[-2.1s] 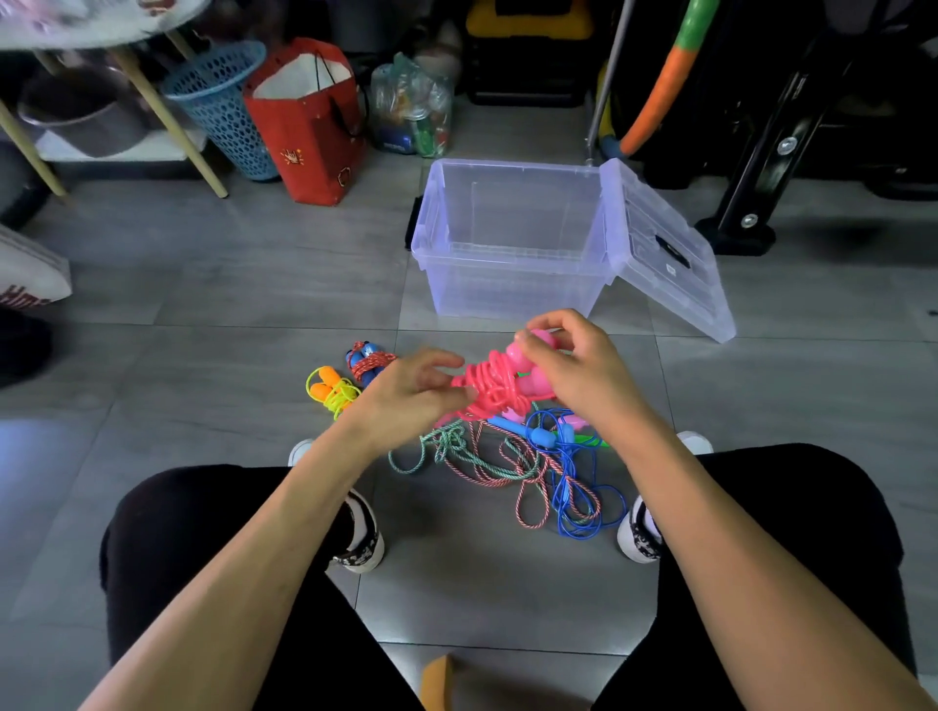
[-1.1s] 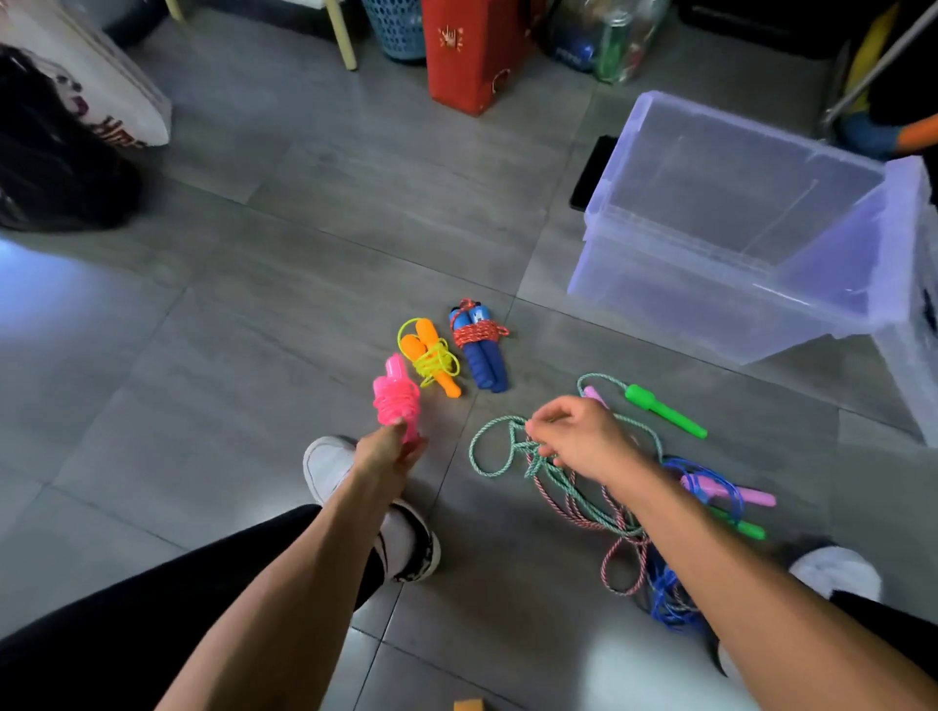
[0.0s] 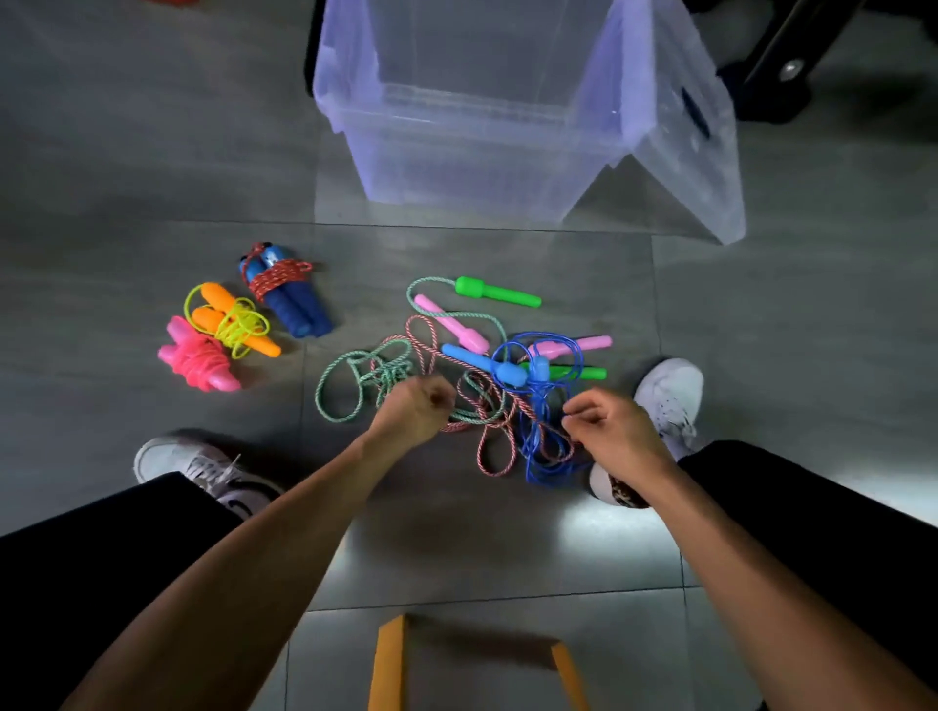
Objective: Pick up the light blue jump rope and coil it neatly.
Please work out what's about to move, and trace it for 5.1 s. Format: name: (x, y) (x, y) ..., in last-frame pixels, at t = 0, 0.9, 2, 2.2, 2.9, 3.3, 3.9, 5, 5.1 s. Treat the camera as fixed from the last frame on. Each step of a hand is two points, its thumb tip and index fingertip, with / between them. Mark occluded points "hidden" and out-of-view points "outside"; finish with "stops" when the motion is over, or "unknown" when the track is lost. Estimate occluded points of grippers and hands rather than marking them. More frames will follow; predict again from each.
light blue jump rope: (533, 393) (549, 406) (471, 434) (457, 395) (544, 441) (537, 378) (476, 375) (509, 414) (514, 415)
left hand: (445, 402)/(456, 404) (483, 371)/(511, 341) (416, 303)/(416, 359) (286, 222)/(297, 259) (480, 296)/(466, 347) (397, 345)/(358, 415) (421, 253)/(437, 266) (492, 366)/(498, 282) (506, 376)/(500, 376)
right hand: (565, 423)/(561, 416) (597, 386)/(592, 371) (498, 362)/(511, 387) (556, 336)/(584, 373) (514, 322)/(567, 367) (621, 243)/(627, 272) (529, 310)/(544, 355) (485, 361)/(515, 392) (494, 347)/(534, 387)

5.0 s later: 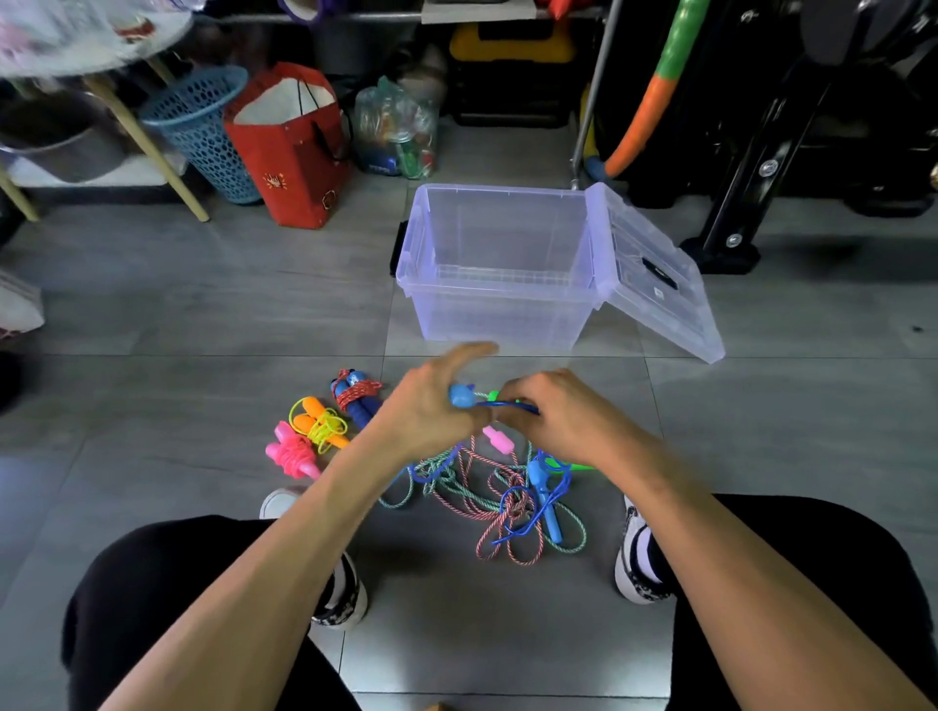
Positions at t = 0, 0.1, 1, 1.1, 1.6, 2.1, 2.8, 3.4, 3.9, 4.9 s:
light blue jump rope: (506, 440) (508, 439) (502, 431) (501, 432) (514, 457) (476, 446) (483, 424) (482, 455) (505, 438) (504, 453)
left hand: (493, 408)/(496, 364) (501, 414)/(498, 415) (448, 373)/(442, 388) (420, 367)/(416, 382) (492, 413)/(493, 426) (469, 401)/(470, 415) (446, 357)/(452, 378) (474, 384)/(483, 402) (406, 385)/(407, 398) (436, 392)/(428, 414)
right hand: (490, 407)/(509, 427) (495, 399)/(517, 419) (537, 404)/(539, 419) (548, 406)/(544, 415) (511, 420)/(510, 425) (514, 412)/(508, 381) (557, 360)/(540, 374) (481, 406)/(471, 400) (530, 400)/(535, 419) (547, 399)/(545, 410)

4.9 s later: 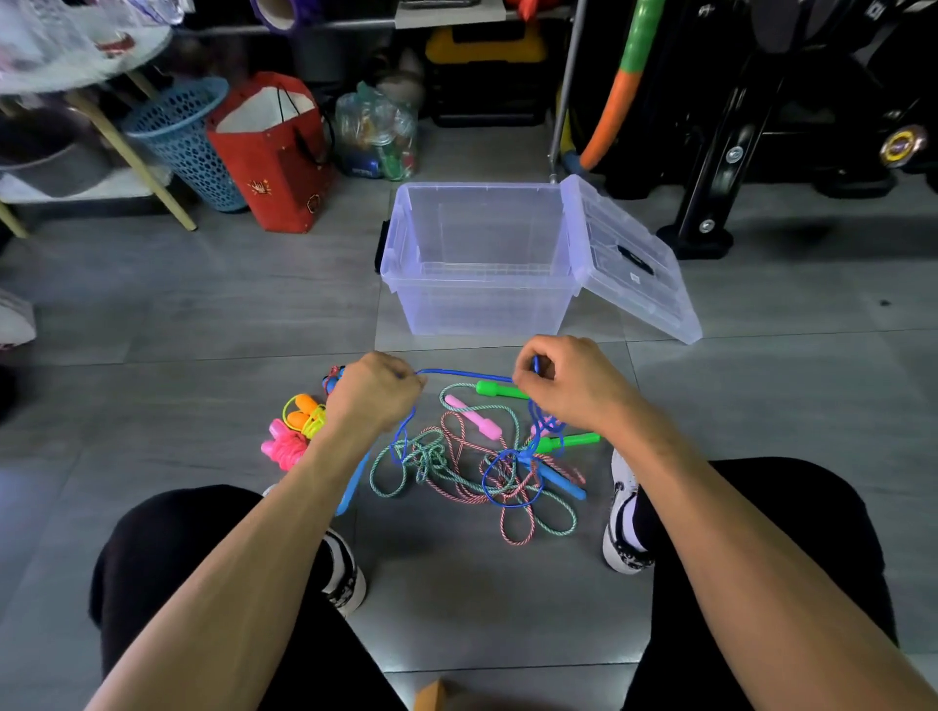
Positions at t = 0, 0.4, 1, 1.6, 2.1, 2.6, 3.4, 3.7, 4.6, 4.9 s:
light blue jump rope: (484, 425) (482, 443) (482, 428) (457, 422) (489, 455) (467, 432) (480, 455) (447, 414) (473, 455) (454, 438)
left hand: (418, 372)/(411, 393) (439, 396)/(436, 353) (410, 389)/(416, 387) (376, 346)/(383, 353) (491, 400)/(494, 404) (474, 374)/(467, 398) (477, 406)/(483, 360) (391, 315)/(400, 340) (474, 374)/(465, 383) (440, 343)/(430, 364)
right hand: (521, 371)/(519, 382) (516, 383)/(527, 403) (533, 373)/(547, 392) (533, 389)/(540, 400) (498, 403)/(507, 411) (521, 386)/(509, 370) (499, 397)/(518, 417) (525, 405)/(537, 428) (487, 393)/(480, 391) (506, 366)/(509, 392)

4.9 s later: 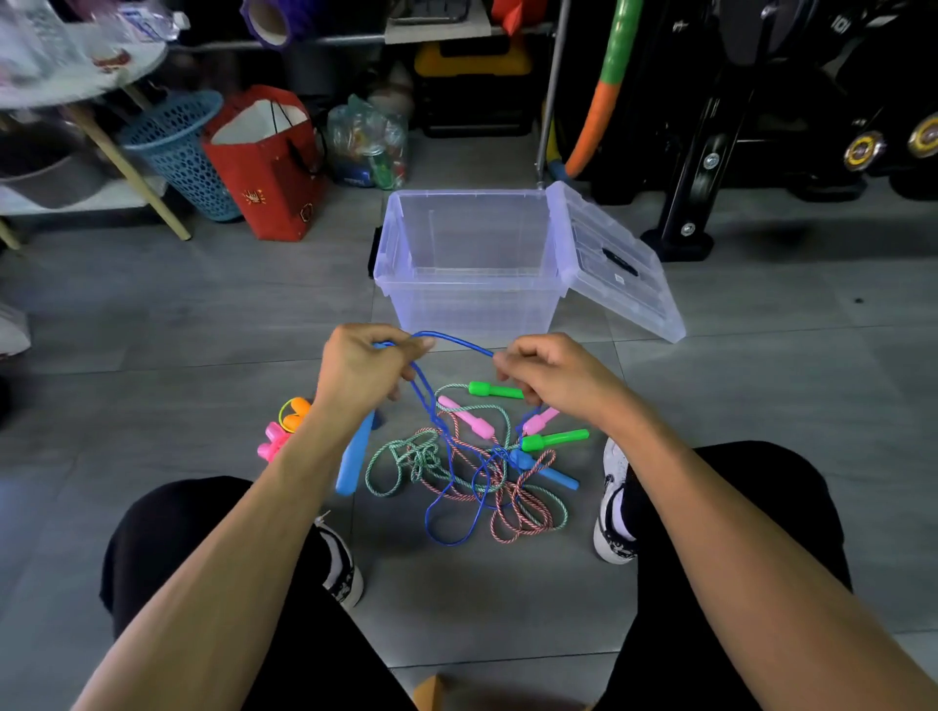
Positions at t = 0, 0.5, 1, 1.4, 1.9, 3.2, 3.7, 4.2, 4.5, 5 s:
light blue jump rope: (447, 425) (468, 438) (448, 434) (449, 405) (488, 457) (461, 428) (458, 431) (452, 431) (464, 445) (442, 415)
left hand: (432, 336)/(423, 355) (476, 369)/(470, 310) (403, 371)/(416, 359) (388, 302)/(402, 319) (479, 386)/(482, 398) (454, 334)/(460, 345) (475, 359)/(474, 383) (411, 374)/(409, 380) (411, 428)/(431, 389) (429, 333)/(437, 346)
right hand: (495, 356)/(498, 381) (488, 364)/(492, 384) (506, 364)/(511, 387) (498, 350)/(518, 377) (486, 372)/(503, 399) (486, 354)/(499, 377) (493, 346)/(500, 367) (527, 377)/(540, 401) (504, 381)/(522, 404) (503, 368)/(524, 388)

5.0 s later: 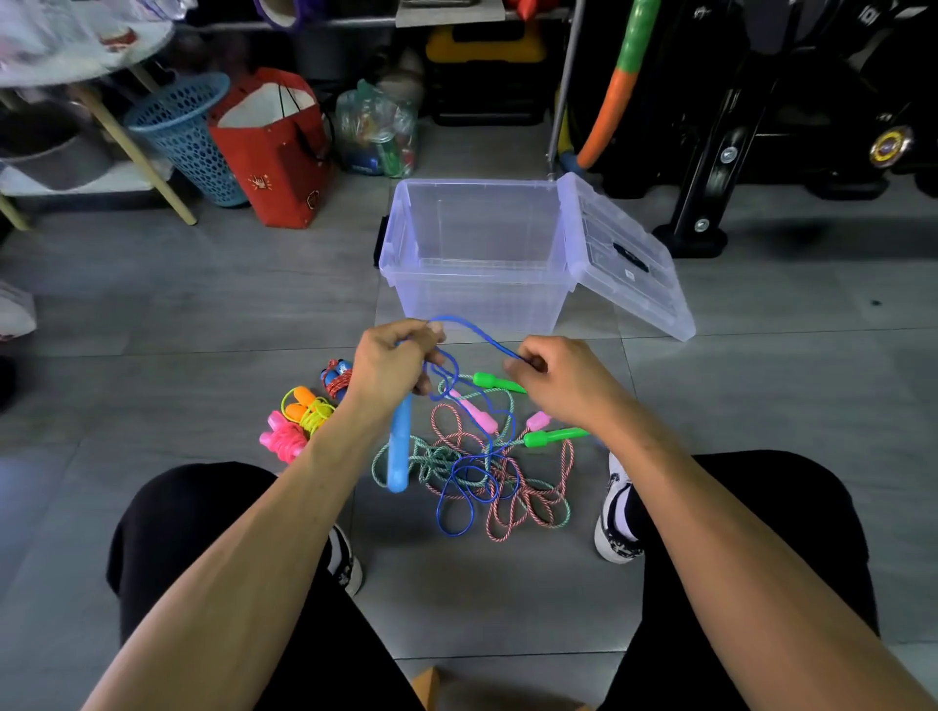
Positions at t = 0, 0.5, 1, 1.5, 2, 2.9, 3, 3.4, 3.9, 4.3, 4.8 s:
light blue jump rope: (444, 410) (473, 432) (478, 398) (472, 399) (459, 383) (417, 371) (417, 370) (452, 383) (442, 379) (435, 340) (469, 383)
left hand: (433, 326)/(441, 340) (449, 406)/(447, 351) (490, 405)/(480, 337) (480, 419)/(474, 338) (463, 388)/(434, 413) (407, 335)/(399, 361) (409, 338)/(399, 362) (459, 384)/(443, 399) (438, 414)/(403, 429) (435, 352)/(428, 357) (457, 395)/(450, 385)
right hand: (508, 364)/(529, 385) (517, 364)/(516, 386) (503, 361)/(510, 373) (493, 343)/(506, 384) (502, 324)/(530, 369) (548, 359)/(555, 379) (559, 382)/(560, 390) (502, 386)/(516, 333) (490, 367)/(467, 324) (492, 340)/(469, 362) (505, 404)/(514, 410)

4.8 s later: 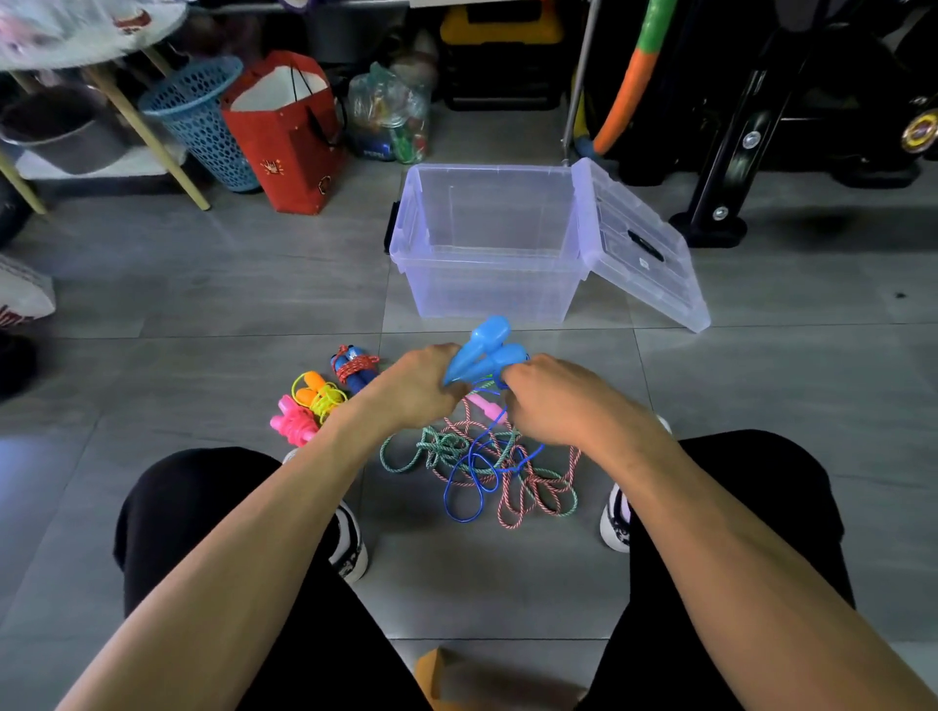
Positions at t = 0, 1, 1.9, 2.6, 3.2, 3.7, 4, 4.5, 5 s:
light blue jump rope: (478, 369) (468, 389) (446, 344) (452, 355) (490, 418) (499, 409) (463, 335) (463, 393) (486, 383)
left hand: (465, 382)/(458, 372) (440, 414)/(428, 393) (456, 376)/(444, 361) (458, 382)/(449, 370) (469, 437)/(471, 414) (486, 445)/(464, 433) (477, 369)/(443, 372) (449, 405)/(440, 382) (484, 415)/(440, 398)
right hand: (514, 391)/(523, 397) (495, 379)/(532, 403) (475, 342)/(482, 362) (494, 394)/(491, 396) (508, 398)/(509, 400) (494, 390)/(499, 385) (492, 360)/(483, 381) (468, 388)/(484, 393) (498, 362)/(499, 374)

